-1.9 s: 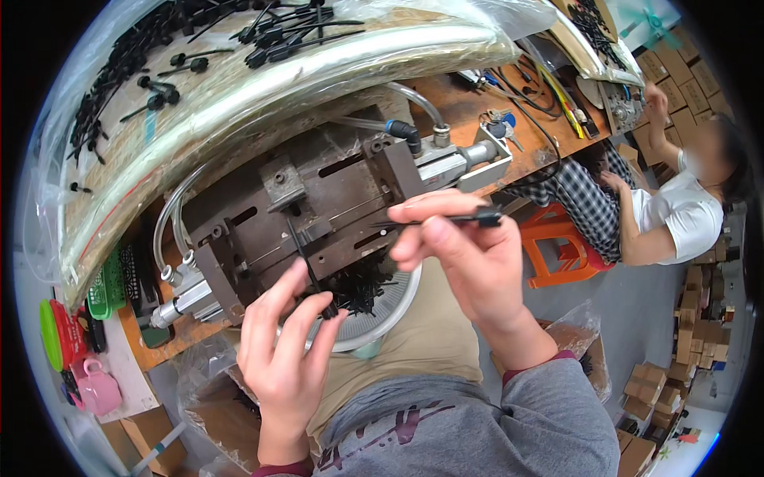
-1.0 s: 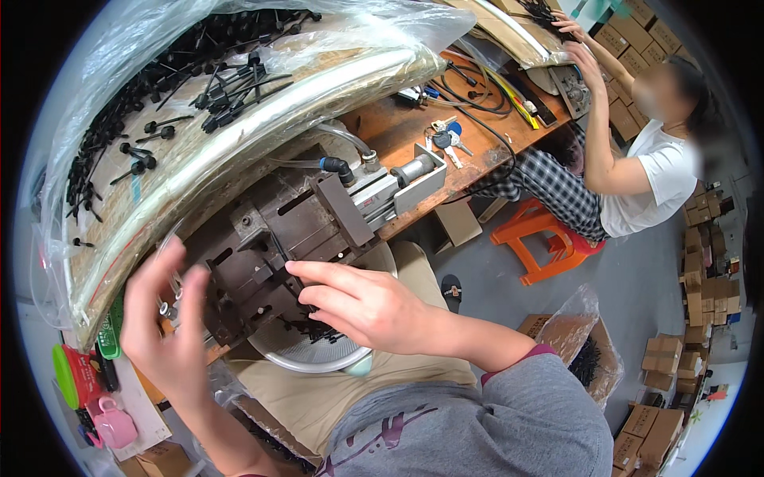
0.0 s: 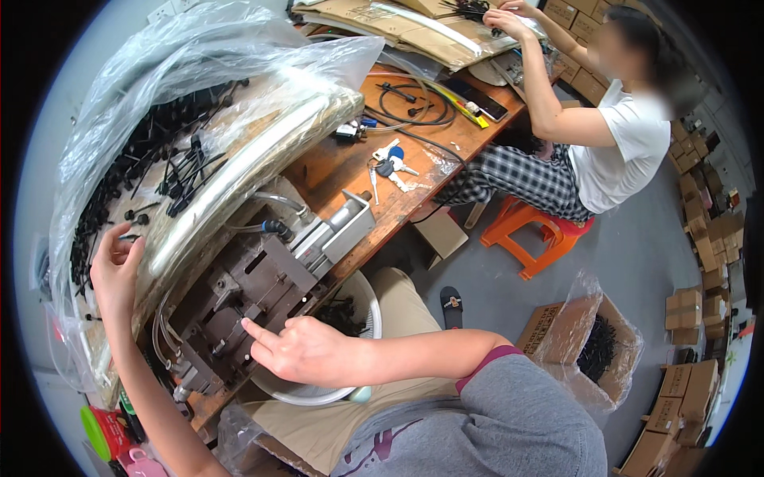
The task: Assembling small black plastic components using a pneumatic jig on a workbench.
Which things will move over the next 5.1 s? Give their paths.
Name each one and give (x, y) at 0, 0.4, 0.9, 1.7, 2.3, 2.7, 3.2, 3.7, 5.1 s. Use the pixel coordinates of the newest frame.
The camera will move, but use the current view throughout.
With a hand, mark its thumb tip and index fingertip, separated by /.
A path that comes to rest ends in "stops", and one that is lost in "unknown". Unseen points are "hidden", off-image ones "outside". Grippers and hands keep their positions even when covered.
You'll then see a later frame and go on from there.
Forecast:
black plastic wand: (242, 312) (245, 328) hidden hidden hidden hidden hidden hidden hidden
black plastic wand: (127, 236) (139, 303) (241, 318) (246, 309) (291, 368) hidden hidden hidden hidden
bunch of black plastic wands: (185, 179) (185, 179) (185, 179) (171, 204) (161, 165) (235, 343) (282, 313) (296, 334) (299, 282)
black plastic wand: hidden hidden hidden hidden hidden (222, 337) (250, 316) (252, 327) hidden
left hand: (136, 239)/(130, 232) (144, 313)/(134, 291) (286, 365)/(273, 349) (293, 351)/(279, 340) (309, 377)/(286, 355) (245, 359)/(217, 332) (295, 353)/(280, 339) (314, 377)/(285, 355) (294, 369)/(272, 355)
right hand: (281, 356)/(280, 348) (291, 367)/(278, 352) (210, 160)/(186, 148) (196, 180)/(185, 173) (174, 187)/(176, 177) (245, 322)/(210, 312) (281, 302)/(260, 293) (300, 317)/(277, 308) (302, 284)/(290, 275)

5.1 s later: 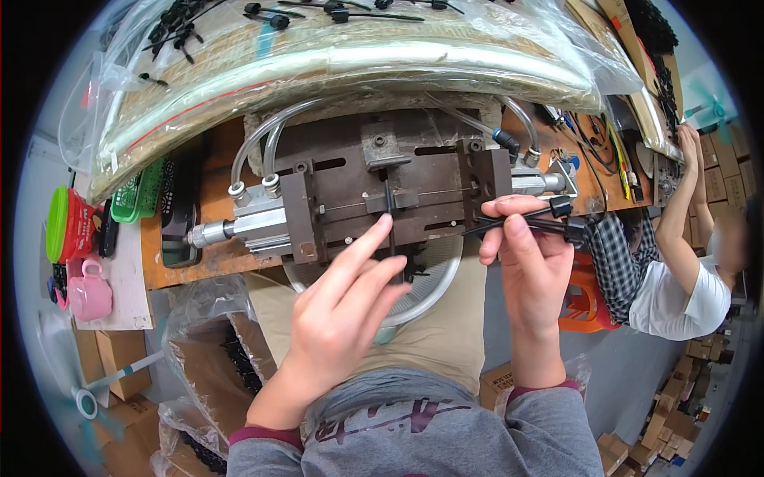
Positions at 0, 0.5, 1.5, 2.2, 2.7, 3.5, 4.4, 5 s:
bunch of black plastic wands: (537, 222) (540, 258) (507, 286) (505, 269) (483, 245) (402, 222) (387, 200) (368, 303)
black plastic wand: (389, 212) (394, 193) hidden hidden hidden hidden hidden hidden
left hand: (404, 291)/(400, 263) (401, 266)/(399, 245) (402, 270)/(402, 244) (402, 276)/(402, 255) (425, 294)/(416, 268) (327, 474)/outside outside outside
right hand: (515, 220)/(504, 200) (489, 237)/(493, 217) (471, 251)/(498, 237) (459, 247)/(482, 204) (453, 274)/(476, 242) (407, 279)/(404, 256) (410, 266)/(403, 247) (399, 327)/(394, 302)

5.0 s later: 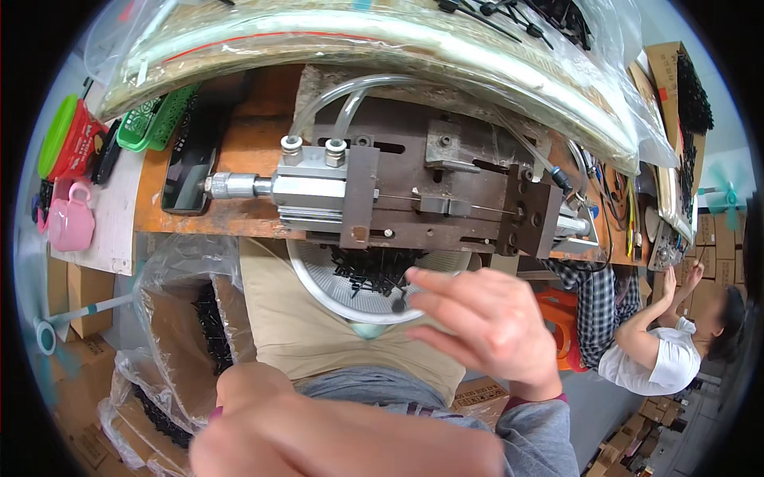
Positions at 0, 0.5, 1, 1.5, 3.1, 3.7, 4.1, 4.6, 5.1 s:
black plastic wand: hidden hidden hidden hidden (483, 300) (453, 196) (452, 200) hidden hidden
black plastic wand: hidden (508, 19) (507, 30) (536, 31) (549, 248) (562, 257) (492, 222) (451, 217) (453, 251)
right hand: (423, 329)/(429, 304) (537, 32)/(540, 25) (520, 33)/(512, 21) (555, 40)/(550, 29) (516, 259)/(519, 237) (569, 287)/(567, 230) (471, 271)/(491, 249) (447, 261)/(455, 251) (433, 303)/(451, 285)

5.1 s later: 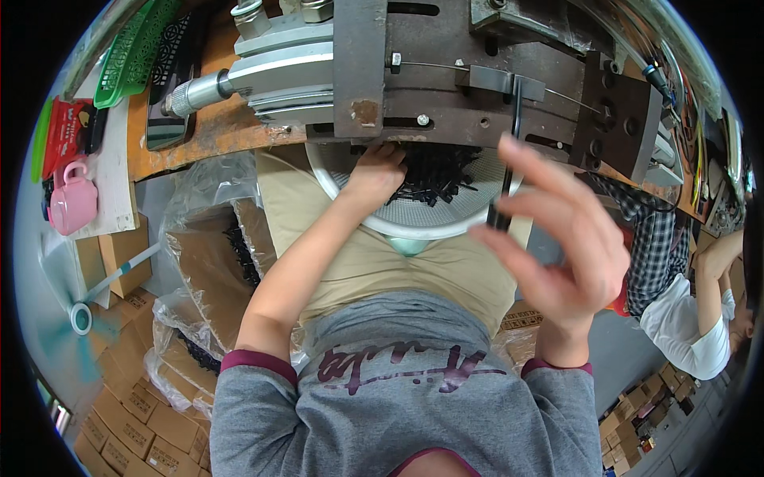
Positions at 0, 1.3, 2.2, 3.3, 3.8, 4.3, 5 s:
black plastic wand: hidden (496, 274) (498, 269) (505, 82) (506, 79) hidden hidden
black plastic wand: hidden hidden hidden hidden (668, 31) (497, 83) (540, 100)
left hand: (396, 174)/(395, 170) (445, 342)/(459, 323) (442, 327)/(455, 306) (487, 181)/(498, 156) (488, 184)/(495, 155) unknown
right hand: (482, 227)/(510, 205) (536, 224)/(509, 224) (535, 236)/(512, 225) unknown

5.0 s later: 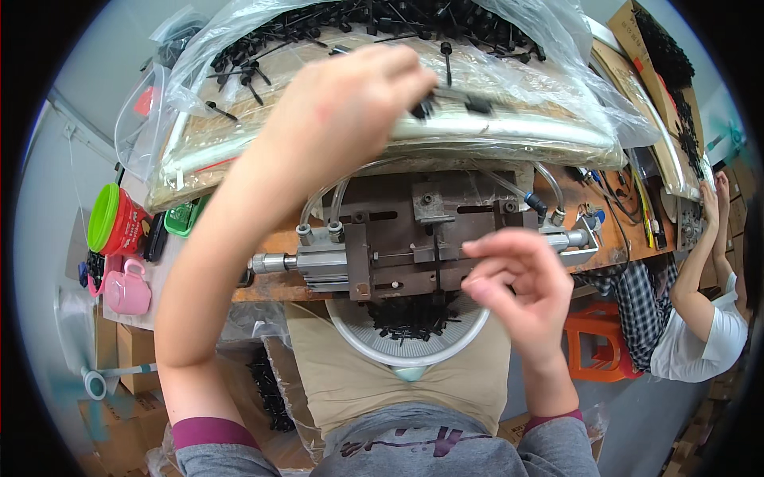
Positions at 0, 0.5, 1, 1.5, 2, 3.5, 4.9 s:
bunch of black plastic wands: (444, 100) (398, 266) (355, 295) (407, 336) (336, 315) (375, 327) (438, 263)
black plastic wand: hidden (468, 276) (435, 247) hidden hidden hidden hidden
black plastic wand: hidden hidden (378, 249) (442, 288) (436, 246) hidden hidden
black plastic wand: (448, 62) (448, 62) (448, 62) (448, 62) (448, 62) (448, 62) (498, 122)
left hand: (391, 101)/(424, 77) (382, 263)/(420, 218) (380, 296)/(393, 266) (421, 346)/(440, 313) (368, 308)/(386, 318) (419, 392)/(394, 323) (337, 89)/(335, 74)
right hand: (467, 287)/(482, 243) (462, 320)/(471, 295) (448, 310)/(445, 293) (436, 349)/(436, 324) (451, 310)/(445, 293) (449, 314)/(445, 293) (503, 170)/(497, 141)

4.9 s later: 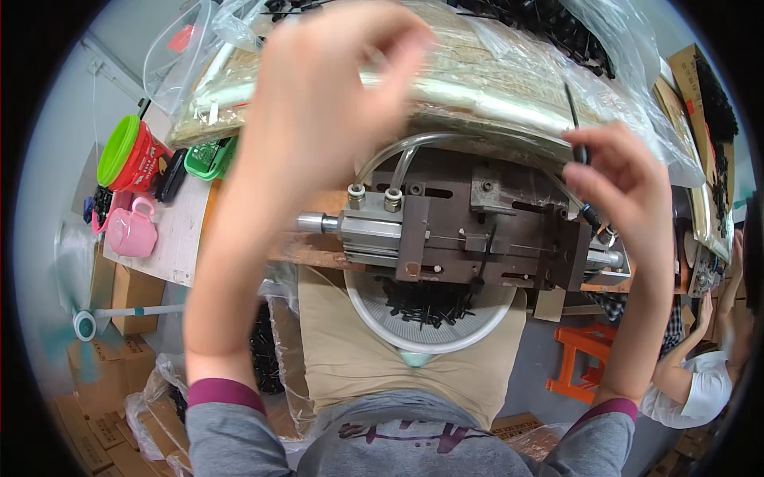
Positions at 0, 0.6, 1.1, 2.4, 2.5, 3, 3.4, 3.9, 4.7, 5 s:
black plastic wand: (575, 125) (521, 279) (496, 273) hidden hidden hidden hidden hidden hidden hidden
black plastic wand: hidden (396, 22) (421, 63) (482, 246) (482, 237) (485, 253) hidden hidden hidden hidden
black plastic wand: hidden hidden hidden (508, 64) (529, 66) (519, 288) (481, 250) (481, 245) hidden hidden
black plastic wand: hidden hidden hidden (514, 59) (545, 75) (524, 302) (567, 301) (542, 307) (514, 322) (516, 329)
left hand: (421, 44)/(420, 28) (387, 28)/(369, 19) (457, 75)/(435, 42) (470, 312)/(476, 291) (471, 304)/(477, 284) (485, 332)/(497, 296) (464, 307)/(478, 290) (465, 310)/(482, 284) (470, 379)/(492, 361) (463, 390)/(479, 370)
right hand: (571, 174)/(570, 144) (500, 336)/(518, 311) (492, 320)/(499, 304) (533, 78)/(534, 66) (545, 94)/(541, 76) (522, 303)/(521, 271) (539, 298)/(546, 285) (522, 310)/(526, 317) (537, 288)/(515, 294) (550, 289)/(515, 300)

